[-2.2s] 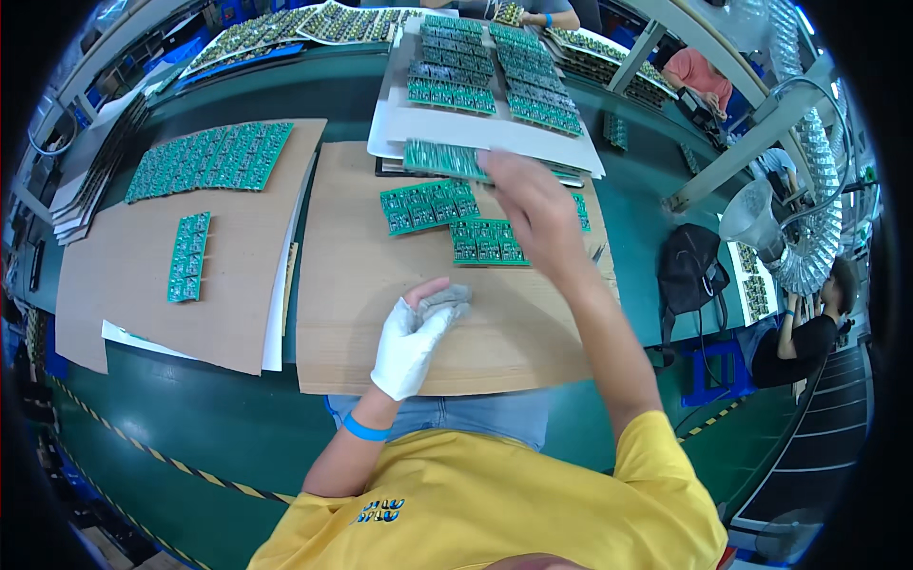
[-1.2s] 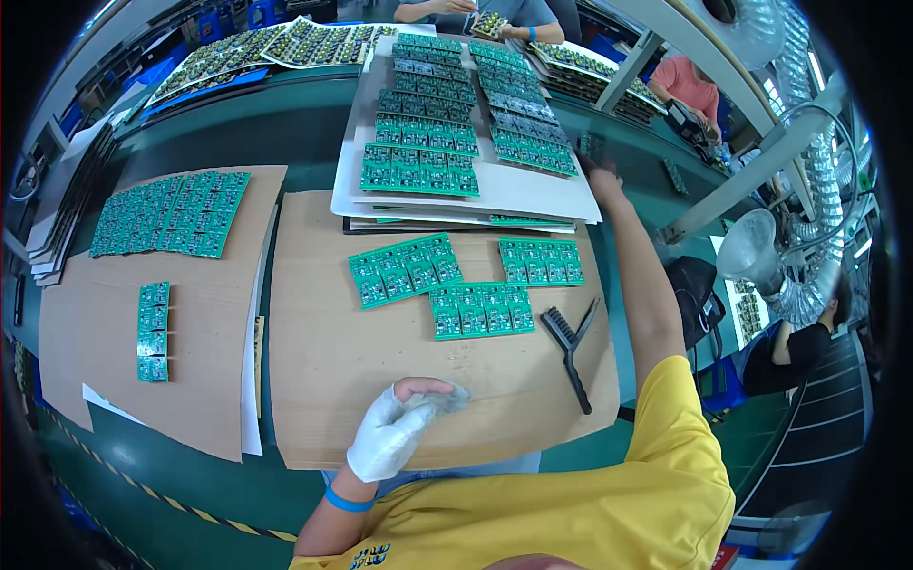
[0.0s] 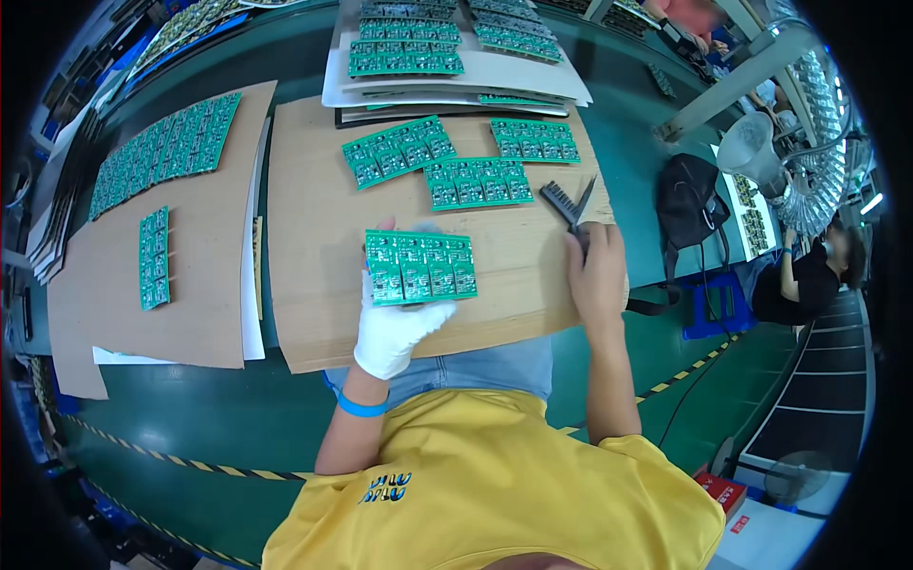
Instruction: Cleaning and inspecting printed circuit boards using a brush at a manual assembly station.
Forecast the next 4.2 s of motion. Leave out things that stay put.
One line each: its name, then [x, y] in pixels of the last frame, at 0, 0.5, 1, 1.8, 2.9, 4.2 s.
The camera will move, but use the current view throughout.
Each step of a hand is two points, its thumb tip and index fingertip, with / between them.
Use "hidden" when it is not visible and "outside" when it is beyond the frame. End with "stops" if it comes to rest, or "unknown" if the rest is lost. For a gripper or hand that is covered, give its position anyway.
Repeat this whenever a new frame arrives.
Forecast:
green circuit board panel: [421, 266] [436, 280] [443, 276] [448, 257] [455, 248] [523, 63]
green circuit board panel: [660, 80] [660, 80] [660, 80] [660, 80] [660, 80] [622, 67]
black cleaning brush: [575, 225] [449, 290] [475, 316] [548, 240] stops
left hand: [457, 306]/[399, 223] [478, 318]/[418, 250] [484, 325]/[424, 248] [455, 266]/[415, 237] [436, 280]/[420, 244] [448, 316]/[453, 288]
right hand: [579, 238]/[589, 220] [492, 309]/[456, 276] [524, 307]/[497, 278] [504, 293]/[499, 245] [518, 249]/[483, 235] [617, 75]/[631, 70]

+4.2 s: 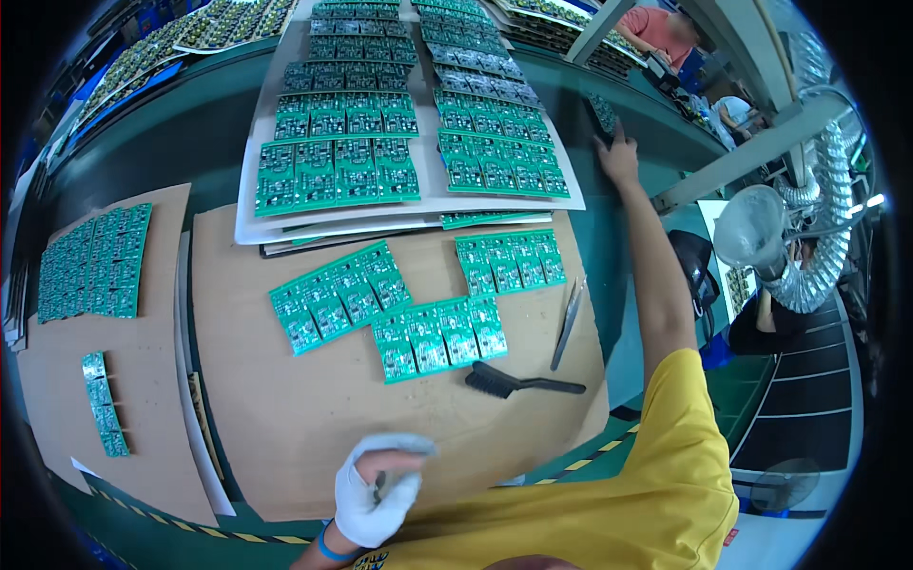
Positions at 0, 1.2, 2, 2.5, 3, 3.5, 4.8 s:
green circuit board panel: [602, 117] [376, 514] [392, 524] [386, 534] [393, 530] [375, 554] [383, 506]
black cleaning brush: [522, 383] [525, 368] [428, 466] [420, 470] [435, 484] [504, 414] [487, 515]
left hand: [415, 480]/[417, 462] [420, 473]/[361, 395] [438, 478]/[376, 420] [443, 492]/[374, 434] [439, 489]/[372, 430] [410, 510]/[347, 419] [382, 457]/[358, 434]
right hand: [598, 129]/[614, 121] [539, 377]/[544, 358] [451, 458]/[425, 446] [472, 454]/[444, 444] [479, 454]/[462, 450] [515, 405]/[504, 403] [479, 409]/[442, 434]

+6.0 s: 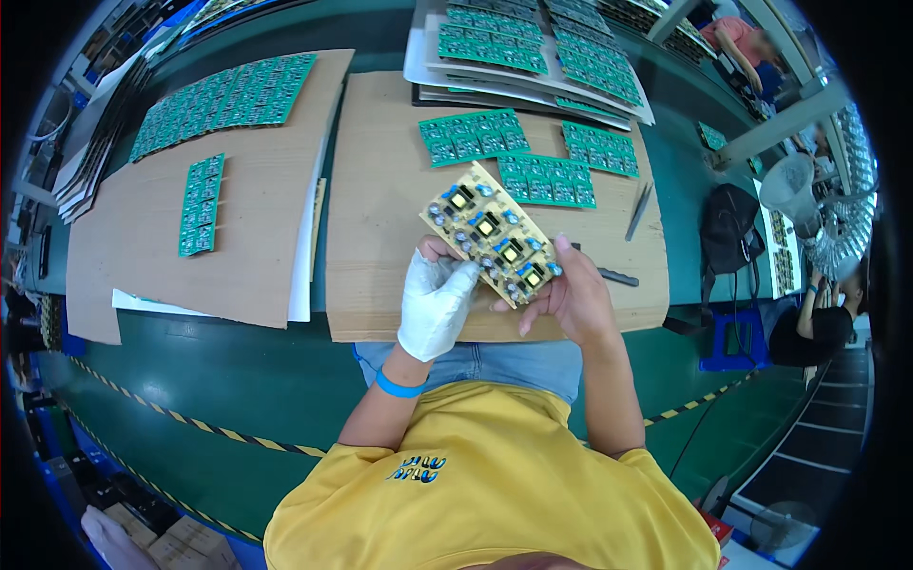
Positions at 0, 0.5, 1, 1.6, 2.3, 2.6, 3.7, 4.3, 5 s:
green circuit board panel: [492, 235] [440, 153] [296, 159] [226, 186] [155, 188] [148, 189] [152, 174] [137, 189] [137, 189]
green circuit board panel: [201, 205] [201, 205] [204, 189] [176, 200] [136, 190] [131, 186] hidden hidden hidden
green circuit board panel: [710, 137] [710, 137] [710, 137] [710, 137] [710, 137] [710, 137] [710, 137] [671, 116] [511, 269]
left hand: [475, 265]/[458, 253] [432, 277]/[418, 259] [220, 210]/[183, 200] [224, 192]/[205, 185] [153, 190]/[147, 173] [143, 190]/[137, 174] [140, 209]/[138, 190] [493, 292]/[498, 275] [514, 313]/[458, 222]
right hand: [564, 234]/[510, 251] [494, 175]/[461, 165] [323, 191]/[331, 147] [248, 263]/[236, 211] [260, 257]/[254, 202] [258, 263]/[250, 208] [483, 253]/[473, 229] [655, 121]/[693, 120] [576, 283]/[606, 249]

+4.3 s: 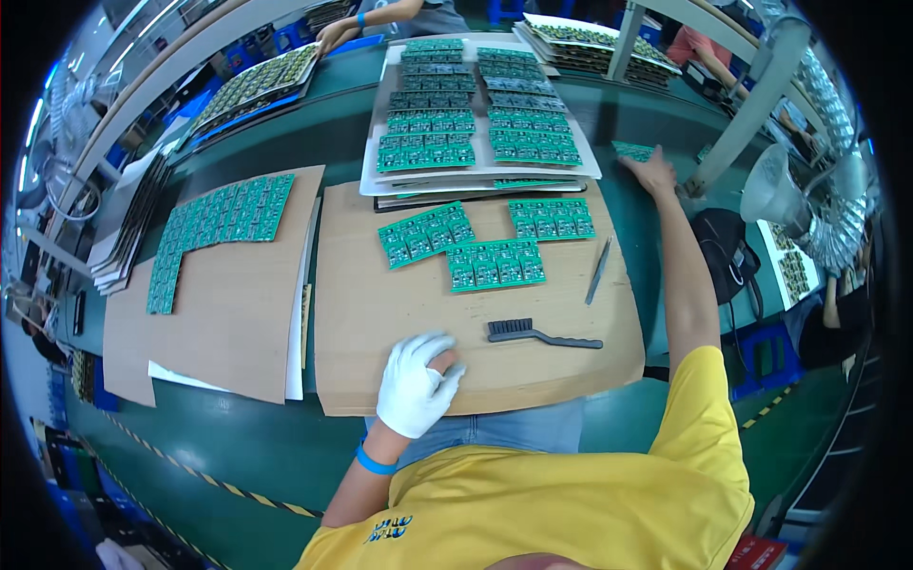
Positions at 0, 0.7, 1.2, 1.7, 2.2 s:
green circuit board panel: [633, 151] [402, 354] [430, 355] [422, 353] [424, 344]
black cleaning brush: [544, 336] [544, 336] [491, 346] [485, 363] [478, 379]
left hand: [456, 367]/[455, 352] [460, 385]/[411, 312] [486, 385]/[454, 310] [483, 386]/[456, 319] [483, 392]/[454, 323]
right hand: [619, 162]/[660, 147] [533, 349]/[556, 313] [523, 362]/[498, 337] [535, 378]/[500, 340] [521, 399]/[476, 374]

